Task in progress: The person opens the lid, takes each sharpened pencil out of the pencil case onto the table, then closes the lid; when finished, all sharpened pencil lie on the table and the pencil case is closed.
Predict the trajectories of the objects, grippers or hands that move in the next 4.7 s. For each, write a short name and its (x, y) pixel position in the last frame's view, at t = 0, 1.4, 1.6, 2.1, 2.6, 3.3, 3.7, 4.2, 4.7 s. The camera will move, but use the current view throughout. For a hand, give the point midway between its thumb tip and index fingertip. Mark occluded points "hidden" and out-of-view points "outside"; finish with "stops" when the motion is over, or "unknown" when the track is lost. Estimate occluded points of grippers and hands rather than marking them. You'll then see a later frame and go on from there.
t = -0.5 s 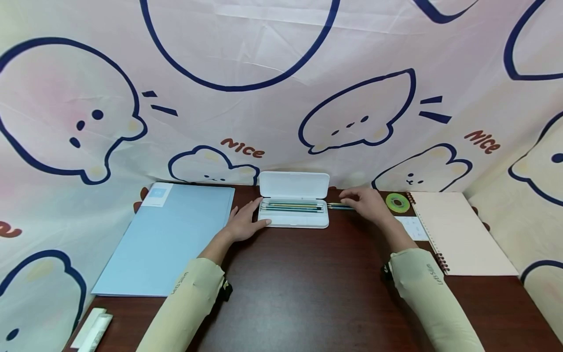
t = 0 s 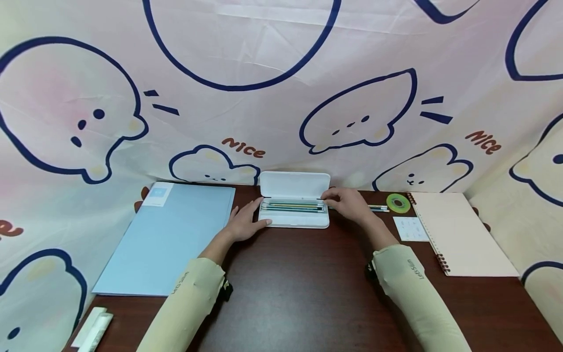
teal pencil: (293, 208) (293, 207) (293, 207) (293, 208) (294, 206) (294, 206) (297, 202) (310, 198) (326, 199)
right hand: (318, 201) (305, 208) (305, 208) (305, 210) (307, 209) (304, 207) (309, 203) (323, 200) (339, 202)

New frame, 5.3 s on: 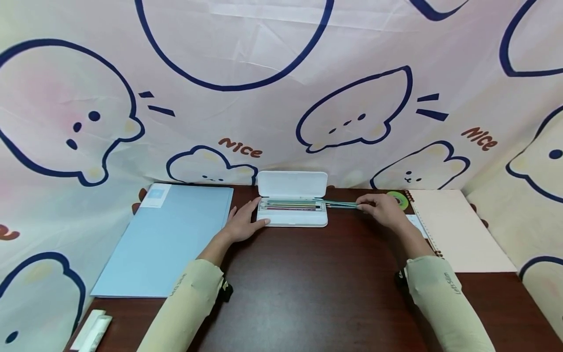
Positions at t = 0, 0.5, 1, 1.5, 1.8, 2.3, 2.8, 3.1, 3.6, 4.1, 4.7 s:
teal pencil: (343, 202) (352, 204) (357, 204) (359, 204) (358, 204) (357, 209) stops
right hand: (352, 205) (362, 207) (371, 207) (376, 208) (375, 210) (373, 212) (371, 211) (371, 210) (372, 209) (372, 208) (359, 199)

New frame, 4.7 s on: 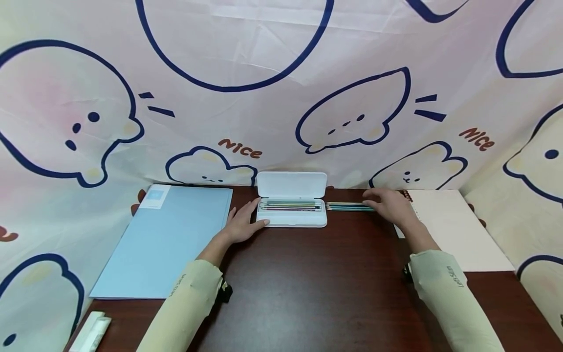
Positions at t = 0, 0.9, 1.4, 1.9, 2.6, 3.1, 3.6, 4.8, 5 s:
pink pencil: (289, 209) (289, 209) (289, 209) (289, 209) (290, 209) (290, 210) (290, 209) (292, 200) (297, 199)
right hand: (358, 199) (317, 201) (308, 204) (303, 207) (302, 209) (304, 211) (304, 210) (307, 200) (309, 199)

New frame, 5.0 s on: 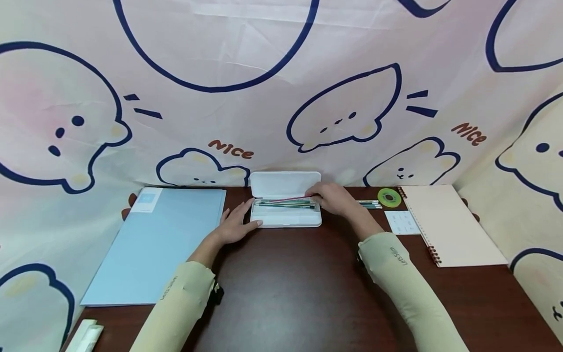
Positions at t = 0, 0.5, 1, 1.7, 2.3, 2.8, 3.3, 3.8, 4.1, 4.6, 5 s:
pink pencil: (291, 198) (309, 194) (337, 193) (353, 207) stops
right hand: (303, 198) (319, 195) (345, 195) (363, 208) (360, 207) (359, 208) (362, 206) (351, 198) (340, 196) (314, 199) (301, 205)

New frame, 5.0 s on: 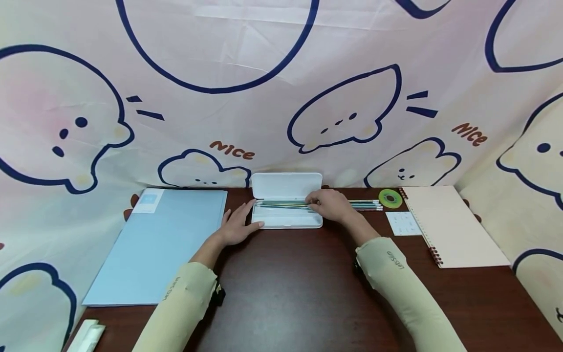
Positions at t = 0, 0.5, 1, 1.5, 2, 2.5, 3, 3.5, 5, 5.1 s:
dark green pencil: (288, 206) (287, 207) (288, 207) (288, 207) (288, 204) (295, 199) (312, 199) (334, 204) (351, 211) (351, 211)
right hand: (302, 206) (300, 208) (299, 209) (299, 210) (301, 205) (314, 202) (329, 203) (348, 207) (368, 212) (366, 212)

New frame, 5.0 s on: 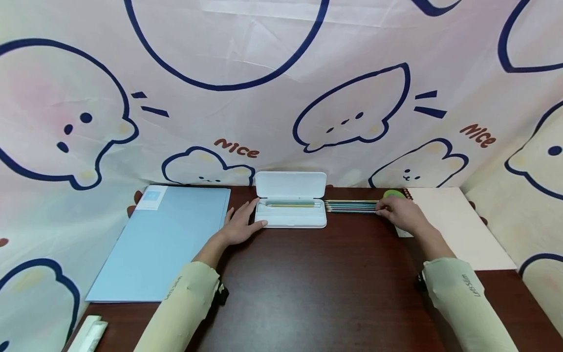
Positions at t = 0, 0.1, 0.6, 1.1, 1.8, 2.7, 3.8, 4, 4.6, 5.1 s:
yellow pencil: (291, 206) (291, 206) (291, 206) (291, 206) (291, 206) (291, 206) (290, 207) (291, 205) (313, 200) (344, 200)
right hand: (372, 212) (371, 212) (371, 211) (360, 204) (323, 200) (303, 206) (304, 210) (304, 206) (327, 201) (358, 201)

